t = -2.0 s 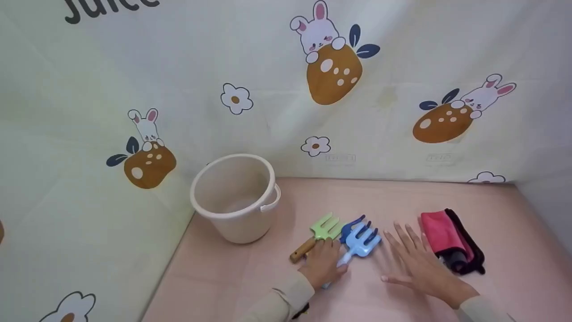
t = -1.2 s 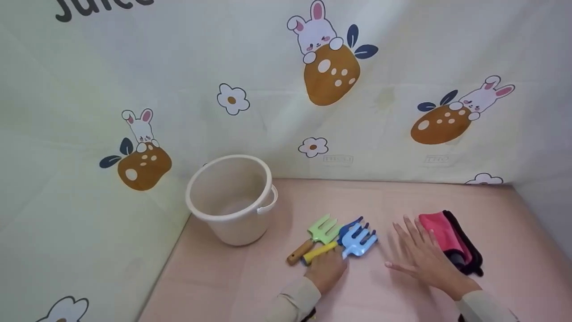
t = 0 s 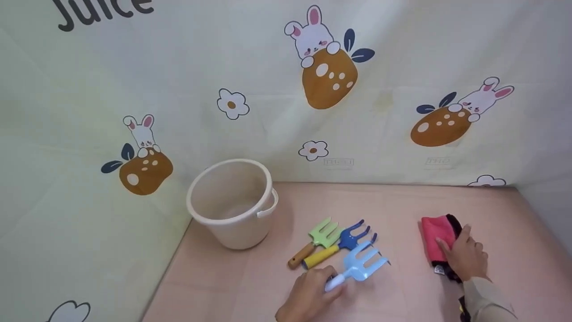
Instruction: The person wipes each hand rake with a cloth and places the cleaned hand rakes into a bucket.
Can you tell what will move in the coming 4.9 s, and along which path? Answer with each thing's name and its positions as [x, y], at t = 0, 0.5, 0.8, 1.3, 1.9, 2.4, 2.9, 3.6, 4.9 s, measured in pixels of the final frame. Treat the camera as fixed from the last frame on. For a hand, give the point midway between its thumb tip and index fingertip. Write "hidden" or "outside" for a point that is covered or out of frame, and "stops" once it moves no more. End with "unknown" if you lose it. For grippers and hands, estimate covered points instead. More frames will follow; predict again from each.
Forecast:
light blue hand rake: [350, 271] [345, 270] [341, 267] [341, 255] [354, 260] [356, 254] [358, 261] [357, 266] [356, 260]
pink cloth with black trim: [441, 243] [441, 247] [442, 251] [438, 258] [387, 286] [378, 289] [383, 286] [388, 277] [387, 245]
left hand: [339, 287] [337, 286] [335, 282] [340, 274] [355, 274] [356, 280] [360, 283] [355, 284] [354, 279]
right hand: [448, 236] [449, 242] [445, 242] [436, 240] [387, 269] [369, 268] [375, 265] [384, 256] [383, 241]

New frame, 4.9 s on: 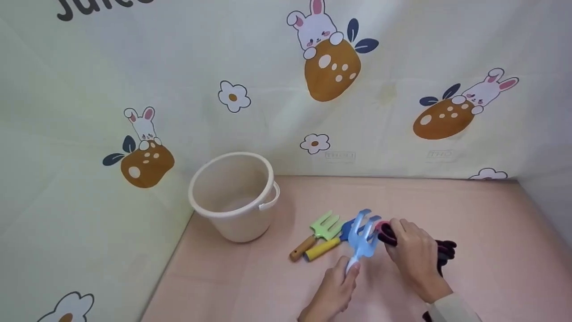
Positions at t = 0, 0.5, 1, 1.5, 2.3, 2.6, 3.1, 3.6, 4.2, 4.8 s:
light blue hand rake: [358, 252] [353, 253] [348, 254] [348, 263] [356, 263] [357, 265] [359, 266] [360, 266] [353, 263] [353, 270]
pink cloth with black trim: [390, 236] [407, 242] [387, 268] [374, 273] [377, 264] [377, 259] [374, 244] [378, 241] [403, 241] [372, 267]
left hand: [356, 271] [350, 270] [345, 272] [352, 273] [353, 282] [353, 283] [355, 283] [356, 283] [349, 282] [358, 277]
right hand: [385, 233] [402, 228] [376, 249] [363, 257] [375, 249] [374, 246] [370, 241] [378, 241] [402, 229] [365, 254]

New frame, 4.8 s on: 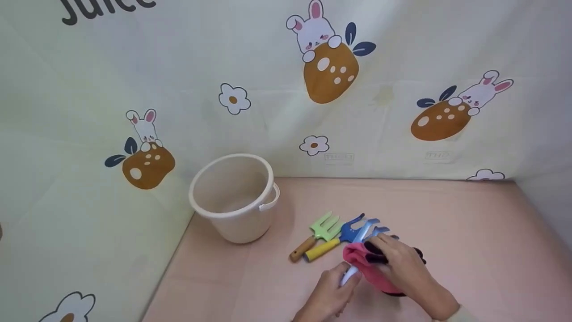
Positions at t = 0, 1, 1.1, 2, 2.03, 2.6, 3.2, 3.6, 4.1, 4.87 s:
light blue hand rake: [352, 270] [361, 268] [361, 269] [362, 277] [362, 277] [356, 268] [353, 272] [354, 272] [355, 270] [361, 270]
pink cloth with black trim: [371, 267] [376, 260] [376, 260] [381, 275] [381, 275] [394, 260] [372, 269] [369, 268] [365, 261] [370, 248]
left hand: [358, 277] [357, 285] [359, 286] [355, 294] [355, 294] [352, 286] [358, 280] [358, 275] [357, 280] [357, 287]
right hand: [364, 254] [370, 240] [370, 239] [368, 246] [369, 247] [392, 238] [366, 259] [364, 258] [360, 250] [366, 244]

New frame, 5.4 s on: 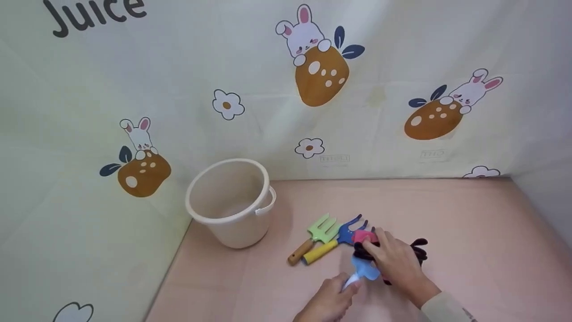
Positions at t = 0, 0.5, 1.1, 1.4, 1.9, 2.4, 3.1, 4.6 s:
light blue hand rake: [361, 273] [344, 275] [351, 252] [356, 250] [360, 253] [361, 252] [357, 256] [360, 249]
pink cloth with black trim: [368, 249] [415, 234] [389, 269] [380, 278] [375, 276] [382, 273] [396, 261] [375, 273]
left hand: [356, 290] [342, 292] [346, 271] [351, 268] [356, 268] [356, 268] [351, 274] [354, 266]
right hand: [364, 254] [413, 223] [382, 243] [367, 252] [374, 253] [384, 250] [400, 237] [372, 248]

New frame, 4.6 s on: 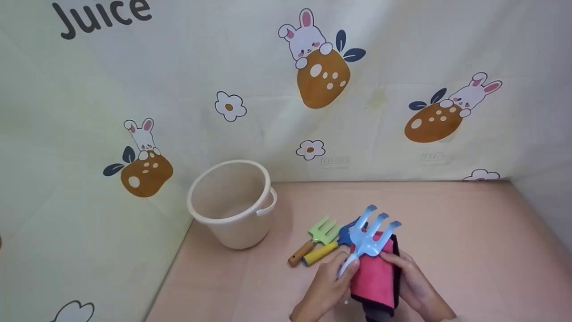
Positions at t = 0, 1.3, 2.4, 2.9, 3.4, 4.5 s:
light blue hand rake: [360, 250] [362, 257] [357, 264] [360, 251] [362, 250] [364, 261]
pink cloth with black trim: [375, 275] [391, 263] [418, 241] [385, 257] [371, 259] [388, 250]
left hand: [354, 267] [356, 275] [349, 280] [352, 269] [354, 267] [356, 279]
right hand: [372, 249] [395, 242] [419, 221] [388, 232] [377, 234] [396, 230]

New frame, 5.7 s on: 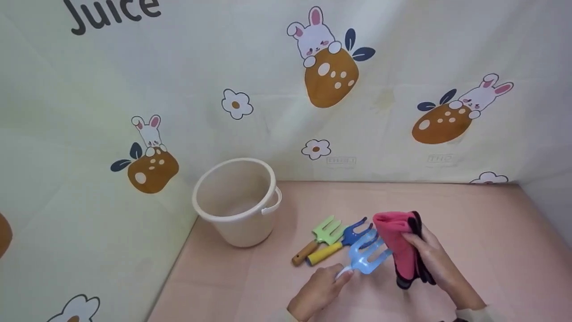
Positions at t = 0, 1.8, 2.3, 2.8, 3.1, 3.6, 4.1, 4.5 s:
light blue hand rake: [357, 264] [371, 255] [370, 254] [369, 258] [367, 261] [355, 262] [348, 250] [349, 251]
pink cloth with black trim: [403, 245] [380, 266] [385, 262] [396, 252] [401, 248] [403, 244] [395, 254] [378, 267]
left hand: [349, 279] [361, 272] [362, 270] [363, 271] [356, 276] [347, 277] [344, 259] [347, 256]
right hand: [397, 226] [383, 239] [395, 236] [409, 229] [406, 224] [401, 220] [391, 235] [368, 252]

